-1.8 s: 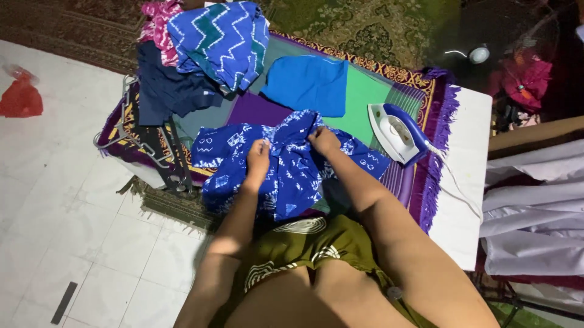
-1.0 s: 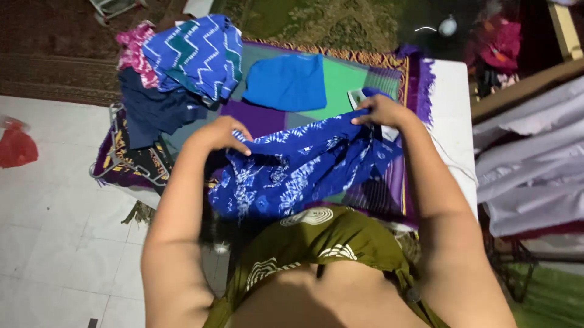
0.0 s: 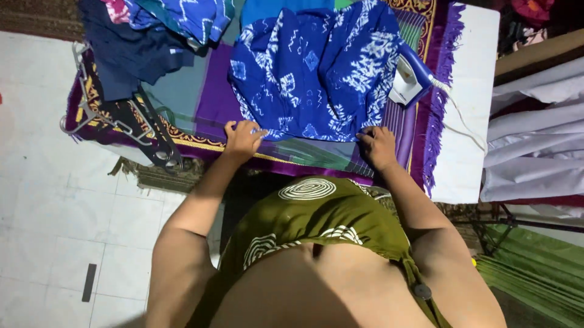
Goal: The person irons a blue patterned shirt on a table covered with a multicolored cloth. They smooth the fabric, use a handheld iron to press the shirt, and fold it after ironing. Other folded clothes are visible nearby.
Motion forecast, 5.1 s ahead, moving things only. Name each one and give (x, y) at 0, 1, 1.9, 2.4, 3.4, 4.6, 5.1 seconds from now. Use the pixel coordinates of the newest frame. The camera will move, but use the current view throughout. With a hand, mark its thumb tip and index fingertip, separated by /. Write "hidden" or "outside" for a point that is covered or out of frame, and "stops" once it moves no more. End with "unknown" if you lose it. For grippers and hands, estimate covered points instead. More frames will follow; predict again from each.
blue shirt with white batik pattern: (315, 75) (318, 88) (318, 86) (317, 86) (317, 86) (311, 78) (310, 74)
blue and white iron: (411, 77) (411, 77) (411, 77) (450, 57) (489, 96) (338, 169) (296, 163)
left hand: (264, 137)/(263, 132) (265, 145)/(263, 144) (334, 162)/(334, 142) (334, 166)/(331, 139) (328, 169)/(325, 138) (246, 126)/(237, 130) (244, 132)/(239, 131)
right hand: (360, 142)/(359, 136) (367, 144)/(371, 142) (366, 146)/(379, 139) (416, 68)/(423, 61) (422, 114)/(431, 102) (336, 146)/(340, 132) (299, 146)/(304, 131)

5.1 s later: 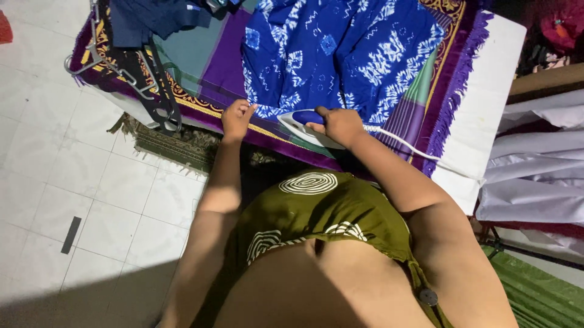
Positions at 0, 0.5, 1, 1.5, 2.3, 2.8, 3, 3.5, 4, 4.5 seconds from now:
blue and white iron: (310, 126) (282, 118) (282, 118) (326, 130) (374, 141) (317, 128) (301, 128) (281, 119) (315, 133) (360, 137)
left hand: (254, 104)/(249, 103) (213, 95)/(229, 100) (213, 94)/(229, 101) (263, 114)/(250, 108) (253, 107)/(251, 106) (246, 101)/(246, 101) (227, 99)/(237, 100) (222, 96)/(234, 99) (254, 109)/(238, 106) (256, 109)/(240, 106)
right hand: (310, 126)/(317, 112) (275, 118)/(284, 106) (280, 118)/(288, 107) (327, 132)/(336, 119) (379, 143)/(388, 130) (316, 130)/(330, 120) (298, 128)/(311, 118) (279, 118)/(291, 109) (320, 133)/(329, 122) (362, 138)/(375, 129)

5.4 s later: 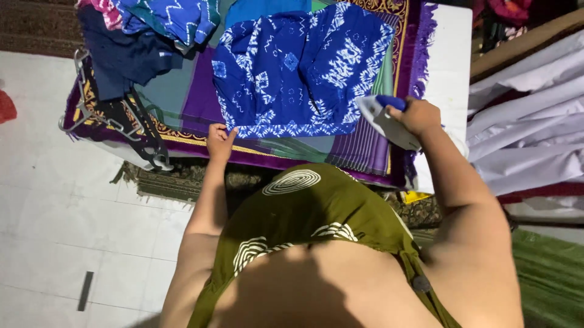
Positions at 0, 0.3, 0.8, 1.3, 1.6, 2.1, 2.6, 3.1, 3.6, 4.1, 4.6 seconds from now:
blue shirt with white batik pattern: (298, 73) (298, 65) (298, 65) (284, 65) (280, 62) (263, 71) (235, 113) (258, 119) (272, 123) (274, 122) (299, 100)
blue and white iron: (389, 118) (416, 96) (398, 53) (377, 54) stops
plain bright blue folded cloth: (269, 8) (269, 8) (269, 8) (269, 8) (269, 8) (269, 8) (269, 8) (269, 8) (223, 19) outside outside
left hand: (236, 130)/(224, 128) (256, 133)/(248, 132) (271, 135)/(263, 134) (269, 127)/(267, 130) (268, 124)/(273, 128) (250, 117)/(251, 118) (206, 165)/(205, 158) (217, 103)/(218, 98) (212, 19)/(218, 36) outside (268, 120)/(263, 81)
right hand: (387, 110)/(404, 108) (426, 69)/(439, 66) (408, 31)/(415, 26) (325, 60)/(337, 55) (310, 68)/(316, 54) (305, 128)/(289, 127) (272, 95)/(272, 93) (315, 126)/(309, 130) (320, 149)/(318, 149) (318, 151)/(316, 154) (357, 51)/(357, 46)

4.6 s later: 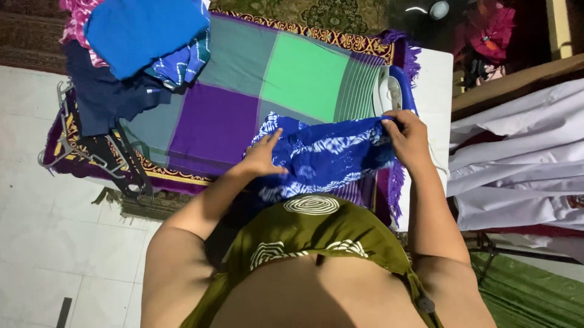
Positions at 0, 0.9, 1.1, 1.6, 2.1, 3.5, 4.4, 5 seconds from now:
blue shirt with white batik pattern: (319, 159) (281, 63) (278, 99) (290, 134) (292, 137) (275, 136) (275, 140) (277, 133)
left hand: (285, 175)/(280, 135) (209, 78)/(214, 47) (210, 139)/(227, 122) (217, 193)/(215, 177) (224, 197)/(215, 193) (209, 122)/(203, 126) (206, 130)/(206, 130) (206, 131)/(205, 130)
right hand: (381, 121)/(381, 117) (350, 109)/(342, 99) (333, 159)/(330, 157) (349, 185)/(347, 181) (356, 183)/(355, 181) (337, 141)/(343, 139) (329, 120)/(327, 129) (342, 104)/(348, 102)

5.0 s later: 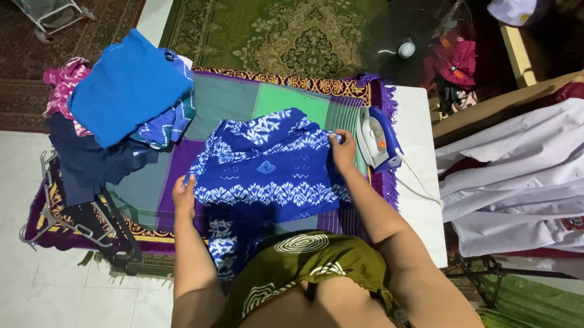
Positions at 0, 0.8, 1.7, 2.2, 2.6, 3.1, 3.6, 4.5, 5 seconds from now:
blue shirt with white batik pattern: (266, 169) (263, 170) (271, 178) (271, 177) (271, 183) (274, 185) (275, 183) (278, 179) (267, 183)
left hand: (192, 173)/(191, 172) (187, 176)/(185, 173) (227, 223)/(218, 221) (227, 237)/(214, 236) (223, 241)/(211, 239) (223, 246)/(211, 241) (219, 191)/(191, 178) (206, 158)/(204, 165) (199, 190)/(203, 180)
right hand: (330, 133)/(336, 131) (332, 141)/(337, 122) (346, 207)/(348, 206) (346, 210)/(355, 212) (349, 212)/(354, 216) (353, 221)/(358, 221) (344, 196)/(361, 193) (320, 144)/(322, 138) (323, 166)/(342, 147)

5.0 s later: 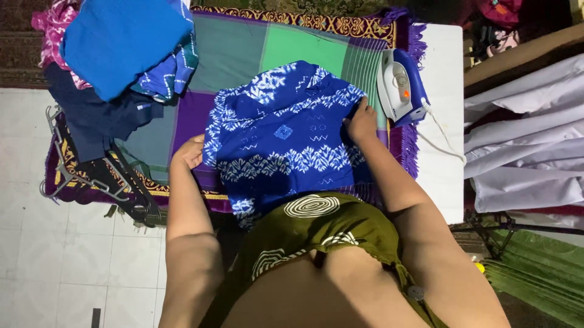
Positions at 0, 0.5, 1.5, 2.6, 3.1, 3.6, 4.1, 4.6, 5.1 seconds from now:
blue shirt with white batik pattern: (285, 137) (289, 138) (289, 137) (285, 135) (281, 130) (282, 132) (289, 132) (289, 132) (288, 125)
left hand: (216, 144)/(219, 135) (232, 144)/(235, 142) (233, 144)/(233, 142) (216, 132)/(210, 131) (257, 140)/(244, 128) (285, 154)/(265, 135) (266, 154)/(242, 138) (250, 162)/(231, 152) (234, 155)/(227, 160)
right hand: (343, 119)/(366, 96) (348, 112)/(359, 107) (360, 117)/(361, 116) (351, 115)/(356, 109) (350, 133)/(361, 135) (310, 153)/(311, 137) (337, 149)/(355, 130) (340, 169)/(344, 146) (366, 165)/(377, 165)

